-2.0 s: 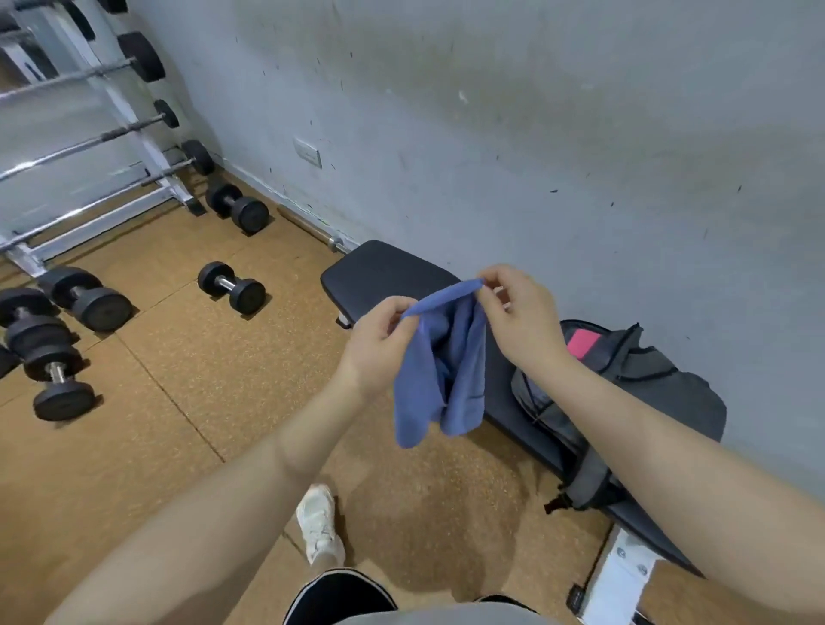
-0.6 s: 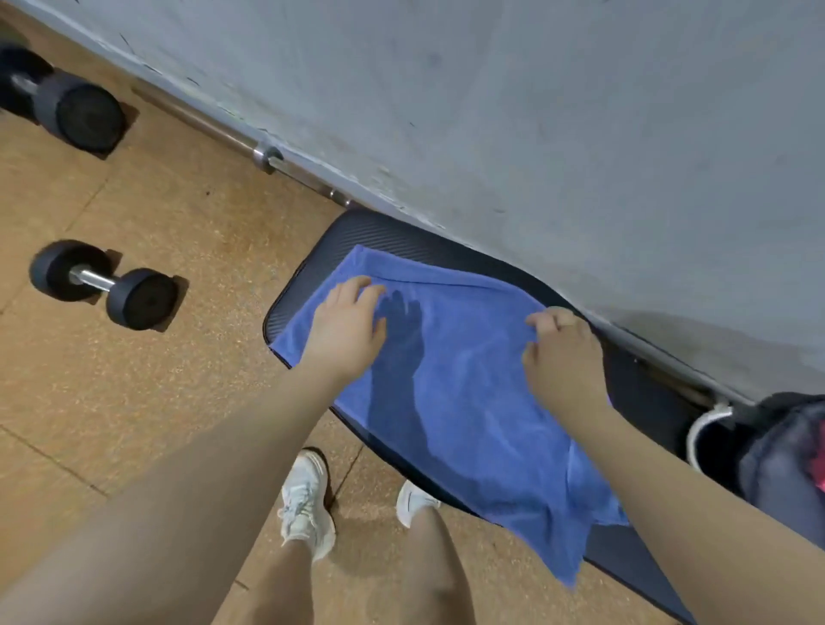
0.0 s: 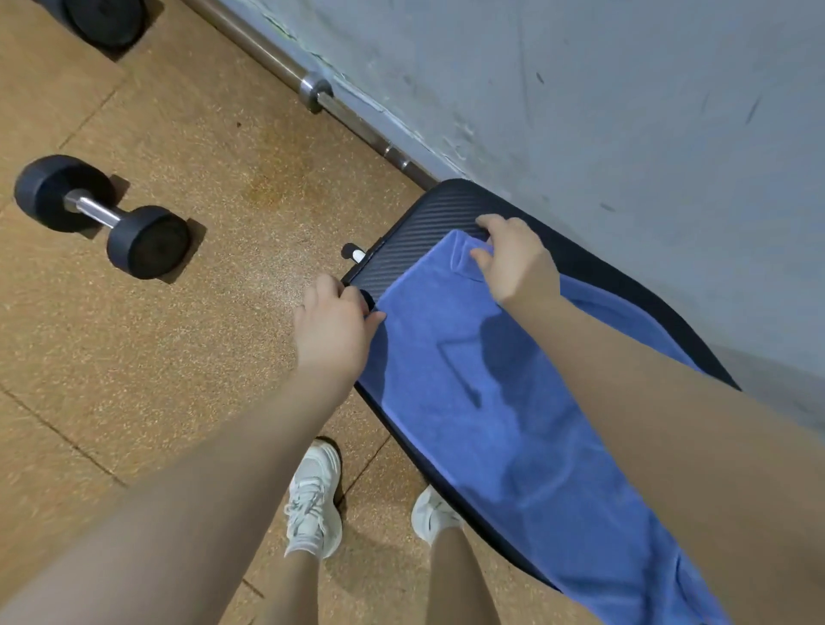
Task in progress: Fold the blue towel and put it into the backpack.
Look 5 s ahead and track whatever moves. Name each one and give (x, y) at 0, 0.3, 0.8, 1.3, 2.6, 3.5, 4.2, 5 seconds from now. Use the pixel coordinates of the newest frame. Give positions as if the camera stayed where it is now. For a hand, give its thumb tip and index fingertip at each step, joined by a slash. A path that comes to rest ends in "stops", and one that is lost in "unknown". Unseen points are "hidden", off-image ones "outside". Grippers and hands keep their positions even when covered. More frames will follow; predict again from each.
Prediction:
blue towel: (516, 432) (512, 397) (506, 400) (511, 392) (590, 456) (581, 465) (530, 393) (622, 470)
left hand: (378, 306)/(353, 301) (347, 280)/(334, 285) (350, 337)/(350, 301) (607, 530)/(580, 524) outside (360, 367)/(362, 349) (340, 307)/(318, 310) (469, 442)/(454, 444)
right hand: (482, 241)/(481, 219) (492, 188)/(486, 194) (549, 279)/(539, 258) (749, 529)/(734, 530) outside (538, 276)/(530, 243) (481, 180)/(469, 180) (715, 295)/(677, 295)

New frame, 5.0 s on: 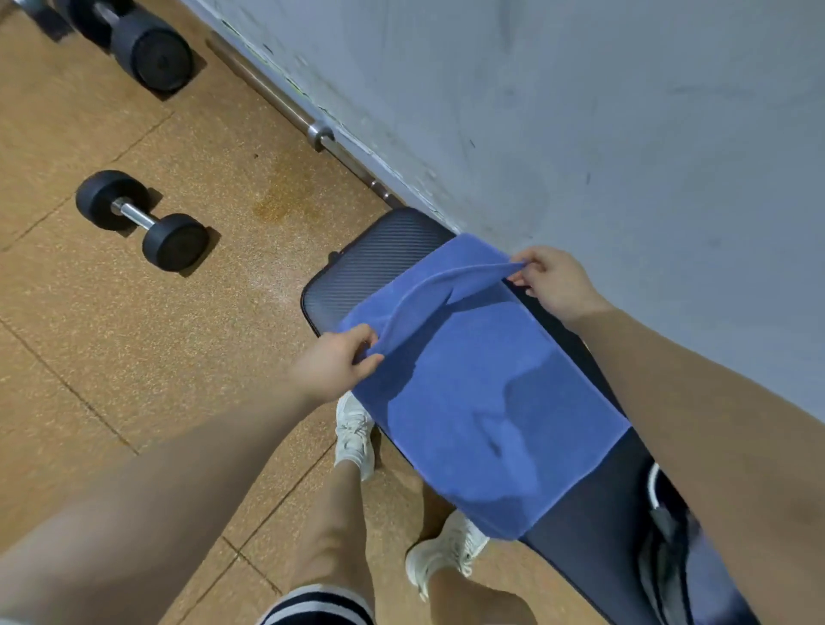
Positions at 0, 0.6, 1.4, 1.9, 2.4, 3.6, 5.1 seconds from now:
blue towel: (477, 380) (511, 403) (501, 418) (507, 430) (487, 562) (500, 395) (507, 404)
left hand: (379, 353)/(368, 350) (560, 537)/(557, 520) (527, 317)/(526, 304) (511, 330)/(503, 317) (401, 475)/(397, 469) (520, 298)/(533, 271) (398, 397)/(382, 389)
right hand: (530, 272)/(508, 271) (651, 428)/(641, 409) (615, 424)/(610, 424) (637, 468)/(631, 470) outside (596, 372)/(620, 361) (514, 530)/(521, 538)

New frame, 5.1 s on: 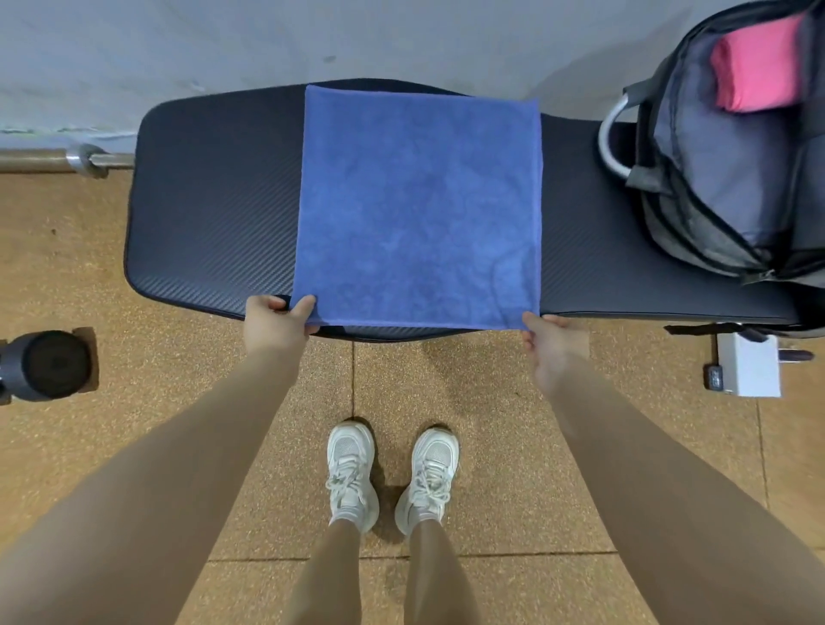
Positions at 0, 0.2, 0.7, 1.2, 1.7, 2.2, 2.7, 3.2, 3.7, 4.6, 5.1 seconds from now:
blue towel: (420, 209) (425, 228) (434, 191) (421, 188) (418, 186) (429, 199) (443, 200) (389, 174) (385, 195) (432, 172) (446, 183)
left hand: (308, 293)/(287, 299) (300, 309)/(278, 308) (280, 220)/(280, 224) (298, 132)/(295, 139) (336, 148)/(329, 118) (406, 220)/(383, 154) (471, 201)/(438, 168) (431, 183)/(444, 155) (317, 194)/(292, 185) (464, 190)/(453, 171) (464, 215)/(461, 166)
right hand: (525, 317)/(536, 317) (545, 336)/(557, 325) (562, 231)/(558, 237) (544, 151)/(538, 167) (512, 130)/(533, 123) (472, 186)/(495, 152) (530, 206)/(561, 203) (460, 176)/(464, 135) (396, 229)/(414, 196) (475, 188)/(461, 169) (464, 227)/(478, 180)

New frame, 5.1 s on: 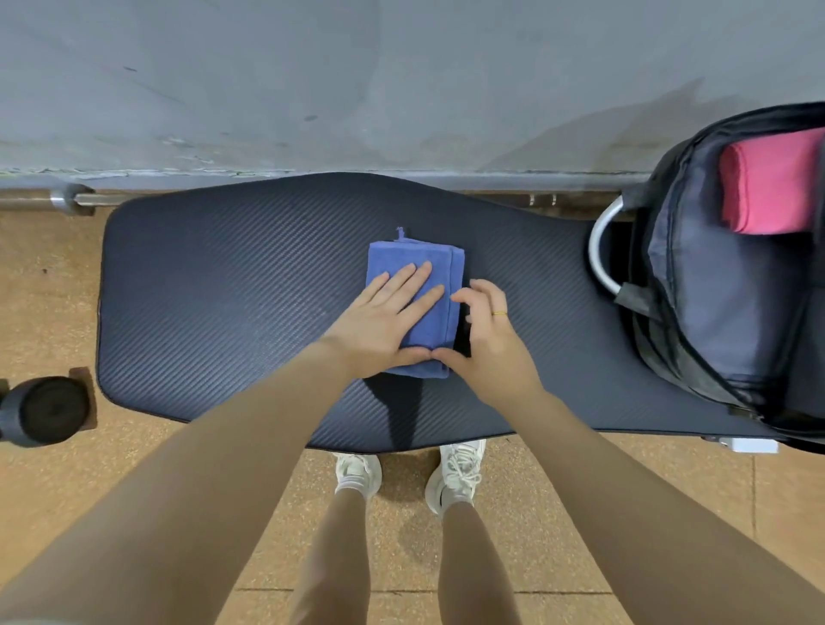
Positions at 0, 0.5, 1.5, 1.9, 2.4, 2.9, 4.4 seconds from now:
blue towel: (419, 303) (413, 306) (594, 317) (798, 289) outside outside outside
left hand: (434, 348)/(436, 279) (389, 328)/(396, 307) (574, 333)/(630, 248) (746, 310)/(793, 233) outside outside/(816, 285) outside
right hand: (436, 350)/(453, 298) (434, 408)/(436, 352) (685, 251)/(622, 277) (811, 301)/outside outside outside outside

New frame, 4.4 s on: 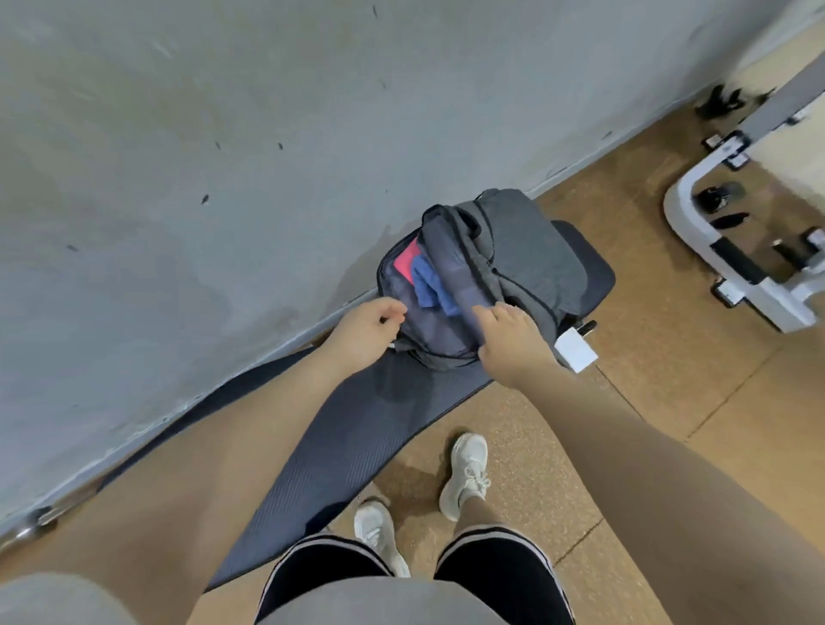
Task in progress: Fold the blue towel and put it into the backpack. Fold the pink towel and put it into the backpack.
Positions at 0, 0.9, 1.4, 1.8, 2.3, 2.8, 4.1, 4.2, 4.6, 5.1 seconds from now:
pink towel: hidden outside outside outside outside outside (781, 504) (689, 494) (427, 469) (315, 528)
left hand: (397, 320)/(405, 315) outside outside outside outside outside outside (763, 593)/outside (399, 610)/outside (192, 602)/(194, 618)
right hand: (483, 338)/(477, 307) outside outside outside outside outside outside (732, 433)/(743, 424) (475, 414)/(483, 399) (315, 446)/(324, 437)

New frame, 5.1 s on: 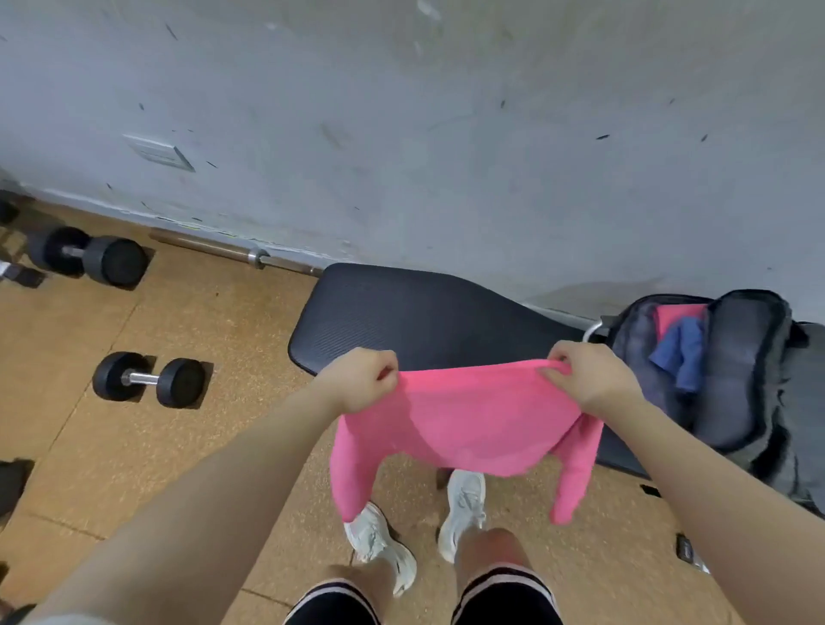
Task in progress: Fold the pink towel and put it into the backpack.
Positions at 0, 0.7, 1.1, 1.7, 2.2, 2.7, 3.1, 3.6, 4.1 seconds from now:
pink towel: (470, 419) (435, 378) (449, 365) (418, 374) (403, 356) (398, 349) (415, 355) (431, 356) (415, 357)
left hand: (391, 371)/(386, 381) (393, 304)/(383, 303) (332, 316)/(336, 309) (353, 338)/(344, 345) (304, 315)/(291, 308) (472, 399)/(474, 390) (502, 432)/(499, 418) (524, 401)/(536, 403) (481, 383)/(500, 387)
right hand: (544, 364)/(550, 366) (499, 309)/(502, 302) (346, 318)/(349, 308) (359, 285)/(350, 281) (350, 276)/(349, 251) (524, 337)/(526, 328) (538, 337)/(541, 344) (568, 333)/(558, 326) (496, 328)/(490, 318)

